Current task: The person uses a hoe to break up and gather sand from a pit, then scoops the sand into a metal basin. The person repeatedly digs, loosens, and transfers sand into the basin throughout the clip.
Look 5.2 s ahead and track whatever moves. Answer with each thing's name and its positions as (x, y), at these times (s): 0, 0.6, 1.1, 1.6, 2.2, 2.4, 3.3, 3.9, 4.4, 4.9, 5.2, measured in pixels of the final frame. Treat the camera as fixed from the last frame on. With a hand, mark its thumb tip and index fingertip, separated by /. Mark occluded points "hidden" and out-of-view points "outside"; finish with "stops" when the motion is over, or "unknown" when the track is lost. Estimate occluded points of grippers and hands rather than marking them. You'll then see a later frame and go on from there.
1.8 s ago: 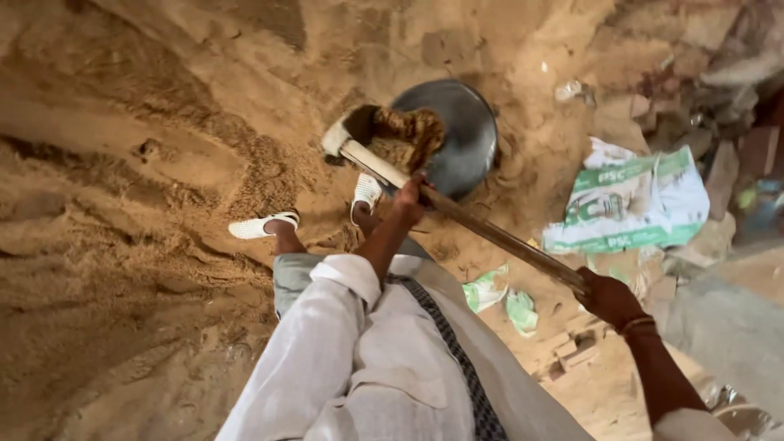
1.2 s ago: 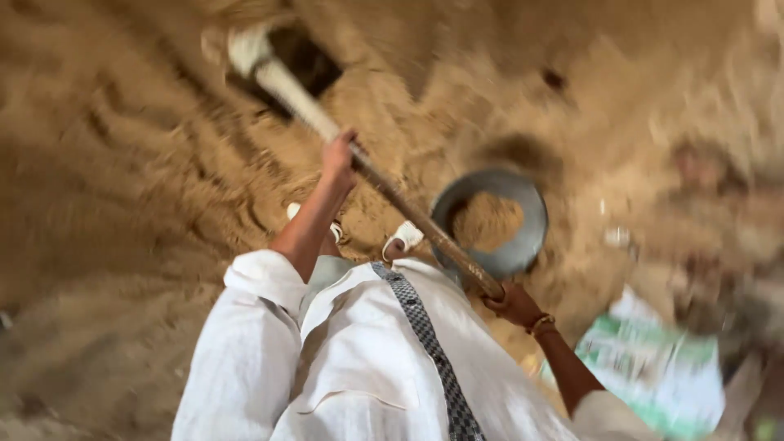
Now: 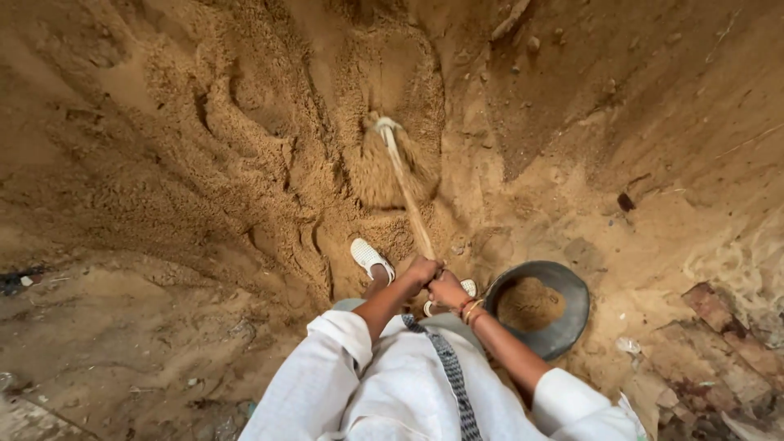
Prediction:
wooden-handled metal hoe: (404, 186) (417, 191) (525, 300) (531, 291) (430, 186) (428, 250) (456, 263) (549, 360) (429, 310) (341, 329) (336, 306)
left hand: (442, 261)/(440, 270) (443, 231)/(443, 239) (510, 266)/(509, 273) (514, 262)/(513, 266) (455, 249)/(457, 252) (460, 301)/(455, 310) (466, 262)/(466, 265) (546, 334)/(547, 342) (387, 260)/(387, 267) (309, 303)/(310, 307) (309, 279)/(308, 283)
right hand: (426, 282)/(425, 285) (429, 259)/(431, 261) outside outside/(599, 437) (466, 299)/(466, 289) (460, 331)/(459, 332) (491, 327)/(489, 334) outside (581, 417)/(582, 404) (495, 351)/(493, 324) (489, 350)/(488, 324)

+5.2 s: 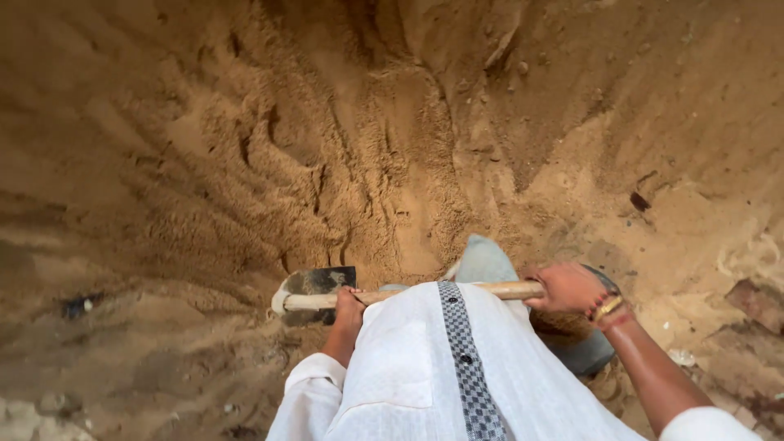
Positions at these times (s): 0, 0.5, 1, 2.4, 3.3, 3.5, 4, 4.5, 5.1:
wooden-handled metal hoe: (380, 295) (409, 155) outside outside (469, 32) (465, 45) (457, 77) outside outside
left hand: (350, 286)/(350, 288) (395, 138)/(398, 142) outside (460, 59)/(458, 64) (480, 114)/(474, 120) (470, 110)/(465, 115) (458, 126)/(457, 132) (475, 4)/(471, 10) (467, 10)/(459, 20)
right hand: (529, 303)/(524, 284) (553, 245)/(560, 238) (532, 110)/(535, 119) (444, 62)/(447, 67) (465, 117)/(463, 121) (461, 126)/(464, 129) (468, 173)/(474, 171) (466, 102)/(474, 103) (451, 9)/(449, 14)

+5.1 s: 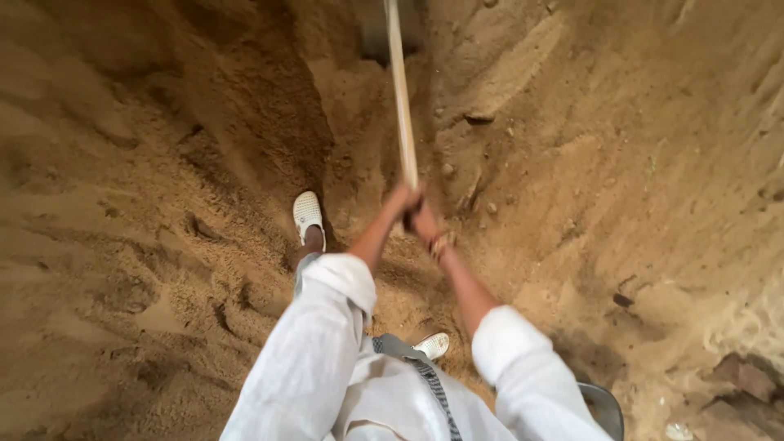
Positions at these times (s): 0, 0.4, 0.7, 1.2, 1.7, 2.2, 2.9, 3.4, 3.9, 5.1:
wooden-handled metal hoe: (402, 104) (402, 196) (402, 221) (398, 223) (399, 262) (371, 164) (345, 96) (365, 161) (393, 222) (394, 213)
left hand: (426, 190)/(419, 194) (427, 269)/(422, 279) (431, 299)/(426, 305) (414, 259)/(400, 256) (414, 296)/(410, 297) (406, 208)/(400, 211) (394, 185)/(391, 192) (410, 227)/(412, 239) (448, 296)/(435, 300) (422, 249)/(420, 256)
right hand: (408, 209)/(407, 212) (410, 282)/(409, 287) (413, 318)/(416, 326) (405, 330)/(419, 325) (429, 403)/(440, 386) (424, 322)/(436, 307) (375, 204)/(377, 198) (399, 247)/(398, 246) (438, 325)/(441, 312) (461, 366)/(468, 346)

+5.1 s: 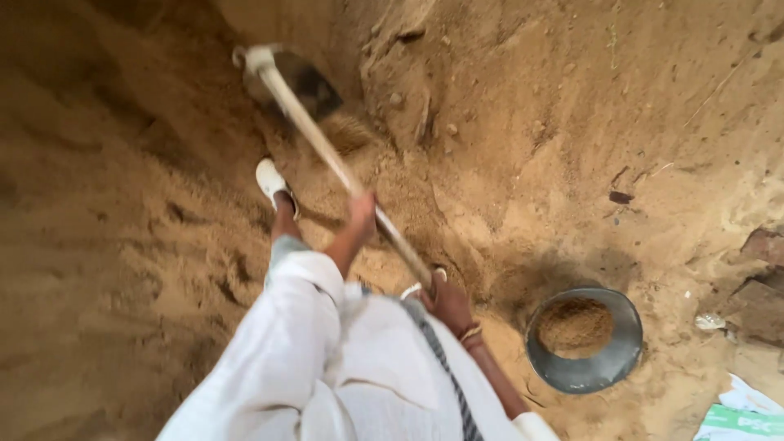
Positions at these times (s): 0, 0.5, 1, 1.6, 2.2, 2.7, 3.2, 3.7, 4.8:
wooden-handled metal hoe: (331, 159) (352, 210) (352, 211) (343, 254) (348, 265) (358, 284) (434, 320) (557, 315) (437, 348)
left hand: (373, 191)/(374, 198) (399, 219)/(402, 225) (416, 224)/(418, 227) (368, 304)/(365, 311) (355, 314)/(346, 313) (364, 311)/(360, 313) (373, 388)/(374, 374) (438, 387)/(439, 365) (431, 391)/(430, 387)
right hand: (420, 291)/(425, 272) (390, 267)/(396, 244) (399, 270)/(403, 253) (352, 348)/(362, 327) (380, 341)/(384, 334) (389, 291)/(389, 299) (457, 301)/(440, 309) (572, 313)/(547, 307) (421, 360)/(421, 375)

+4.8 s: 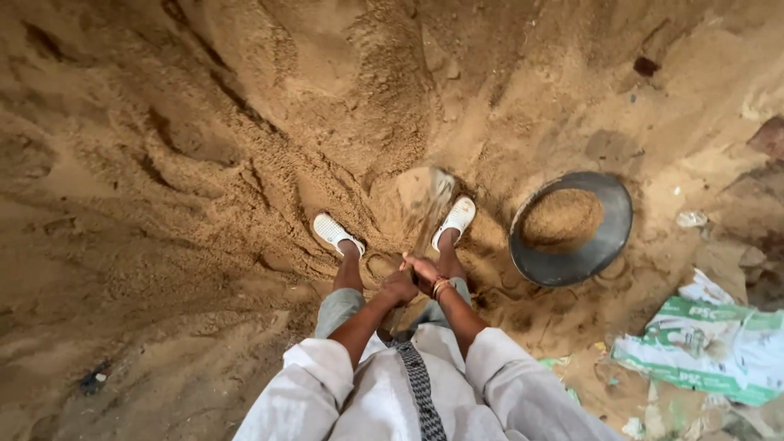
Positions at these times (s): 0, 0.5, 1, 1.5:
wooden-handled metal hoe: (423, 239) (435, 228) (377, 255) (279, 236)
left hand: (414, 285)/(412, 281) (452, 262)/(447, 267) (301, 363)/(305, 345) (191, 359)/(193, 340)
right hand: (403, 251)/(402, 268) (429, 230)/(421, 243) (432, 165)/(428, 179) (292, 174)/(302, 187)

